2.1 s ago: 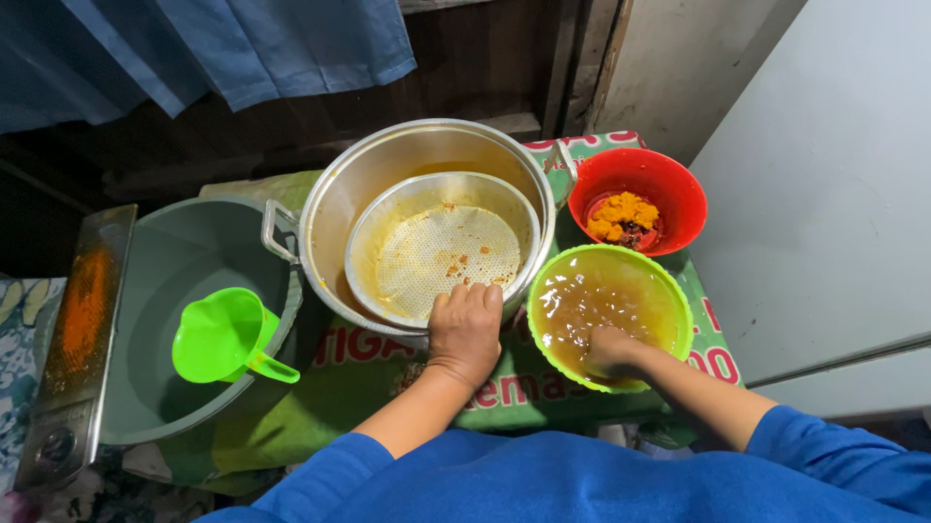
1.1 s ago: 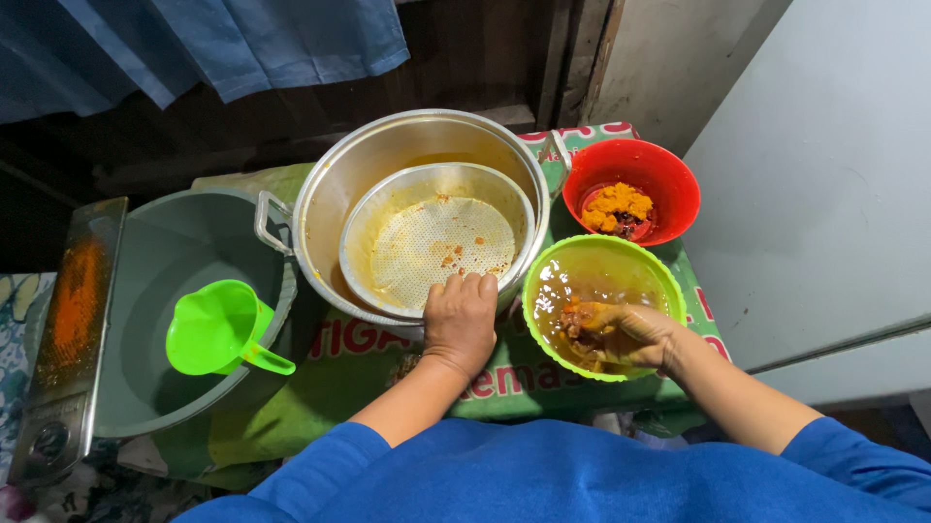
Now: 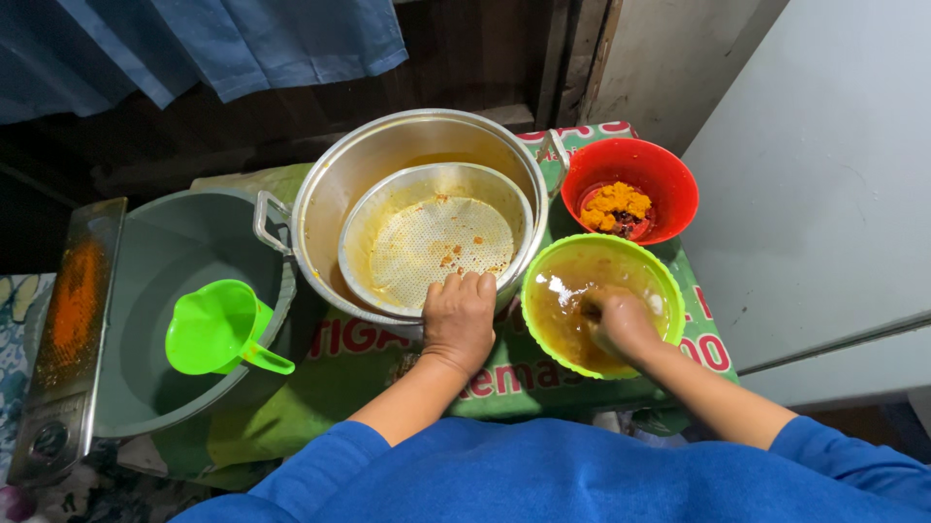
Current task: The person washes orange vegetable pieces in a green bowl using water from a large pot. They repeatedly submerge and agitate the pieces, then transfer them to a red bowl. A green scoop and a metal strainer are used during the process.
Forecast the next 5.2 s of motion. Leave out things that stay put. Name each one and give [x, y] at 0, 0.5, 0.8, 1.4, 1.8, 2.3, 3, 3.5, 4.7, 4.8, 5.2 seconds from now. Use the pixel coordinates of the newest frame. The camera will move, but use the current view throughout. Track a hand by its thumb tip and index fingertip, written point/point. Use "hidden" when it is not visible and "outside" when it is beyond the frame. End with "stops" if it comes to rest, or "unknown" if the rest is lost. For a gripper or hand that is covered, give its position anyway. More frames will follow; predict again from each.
clump of orange-brown pulp pieces: [592, 307] [597, 305] [599, 304] [609, 291] [616, 282] [632, 261] [655, 232] [672, 200] hidden hidden [588, 314]
right hand: [588, 314]/[583, 306] [600, 319]/[599, 319] [602, 320]/[587, 305] [605, 321]/[603, 314] [609, 293]/[606, 283] [613, 317]/[612, 317] [642, 231]/[638, 220] [660, 196]/[660, 187] [589, 351]/[590, 345] [587, 344]/[574, 336] [596, 318]/[574, 297]

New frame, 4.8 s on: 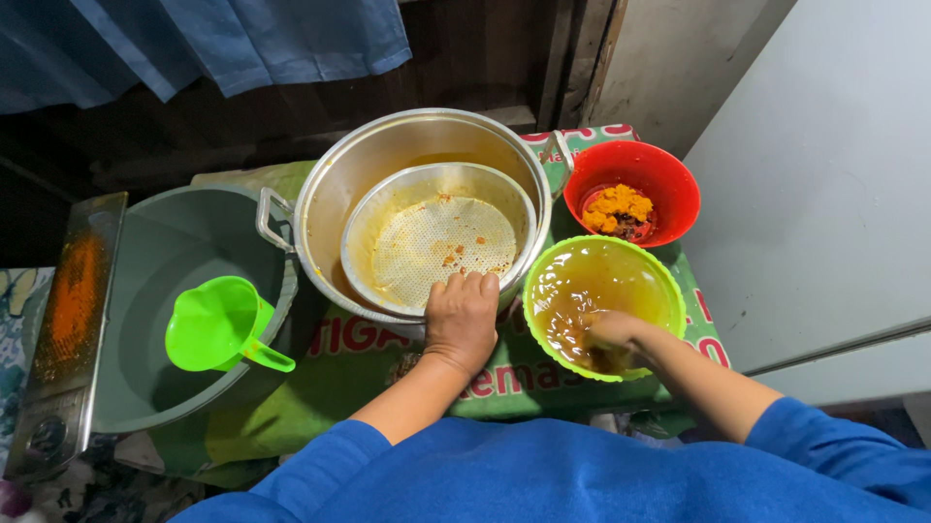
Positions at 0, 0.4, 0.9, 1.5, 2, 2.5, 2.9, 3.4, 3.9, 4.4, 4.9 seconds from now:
clump of orange-brown pulp pieces: hidden [588, 316] [603, 311] [605, 305] [576, 295] [580, 316] [584, 332] [587, 352] [590, 306] [599, 306] [601, 302]
right hand: [586, 346]/[573, 338] [597, 320]/[574, 299] [592, 301]/[591, 300] [605, 305]/[598, 292] [562, 307]/[567, 284] [585, 338]/[578, 307] [591, 349]/[596, 339] [574, 335]/[565, 339] [595, 295]/[573, 292] [605, 309]/[597, 294] [604, 310]/[607, 307]

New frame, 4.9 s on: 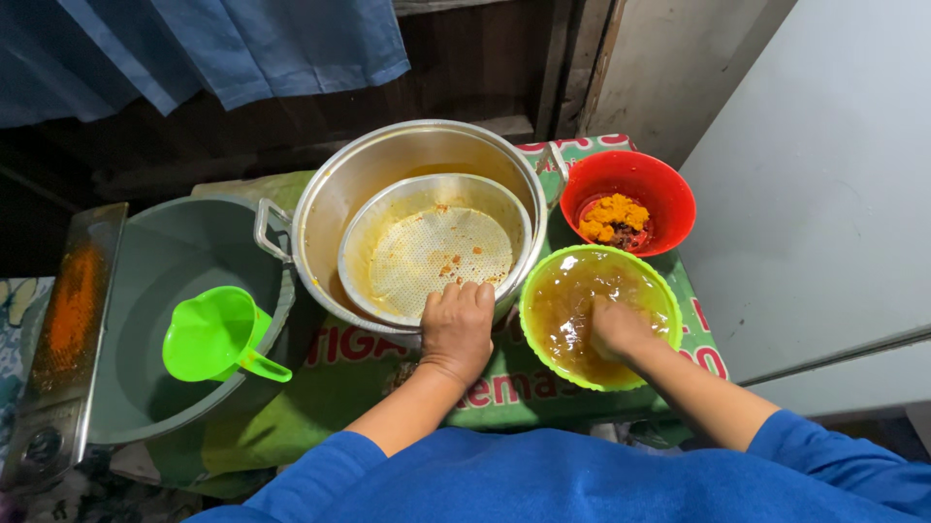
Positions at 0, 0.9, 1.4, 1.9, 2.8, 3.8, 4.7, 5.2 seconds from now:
clump of orange-brown pulp pieces: [598, 310] [601, 304] [615, 292] [618, 283] [624, 269] hidden [597, 314] [601, 305]
right hand: [602, 317]/[604, 314] [609, 317]/[601, 307] [608, 282]/[599, 281] [619, 320]/[625, 310] [603, 289]/[619, 274] [576, 357]/[583, 349] [610, 276]/[586, 287] [602, 298]/[588, 288]

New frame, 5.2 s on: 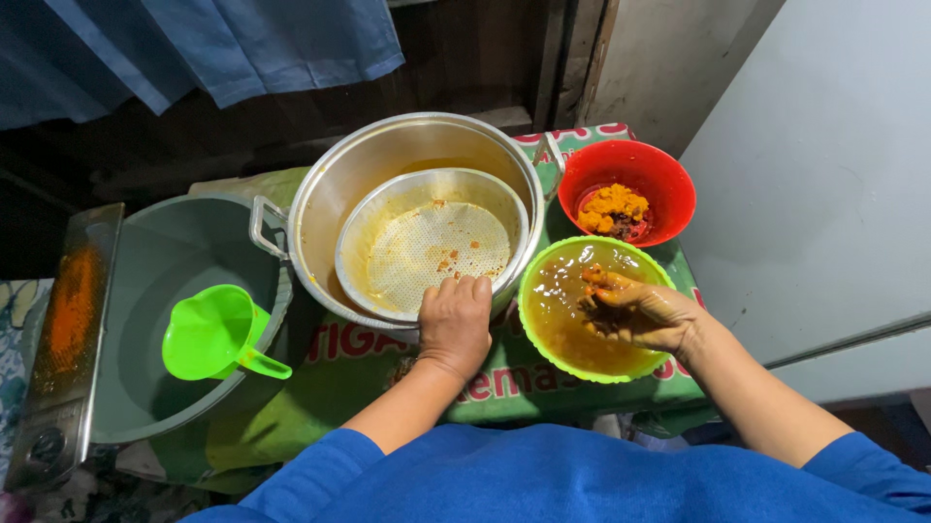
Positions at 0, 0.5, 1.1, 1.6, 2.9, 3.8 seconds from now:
clump of orange-brown pulp pieces: [604, 298] hidden hidden hidden [587, 319] hidden
right hand: [605, 291]/[591, 281] [595, 324]/[590, 315] [556, 312]/[570, 274] [567, 344]/[576, 335] [578, 321]/[581, 314] [621, 307]/[614, 300]

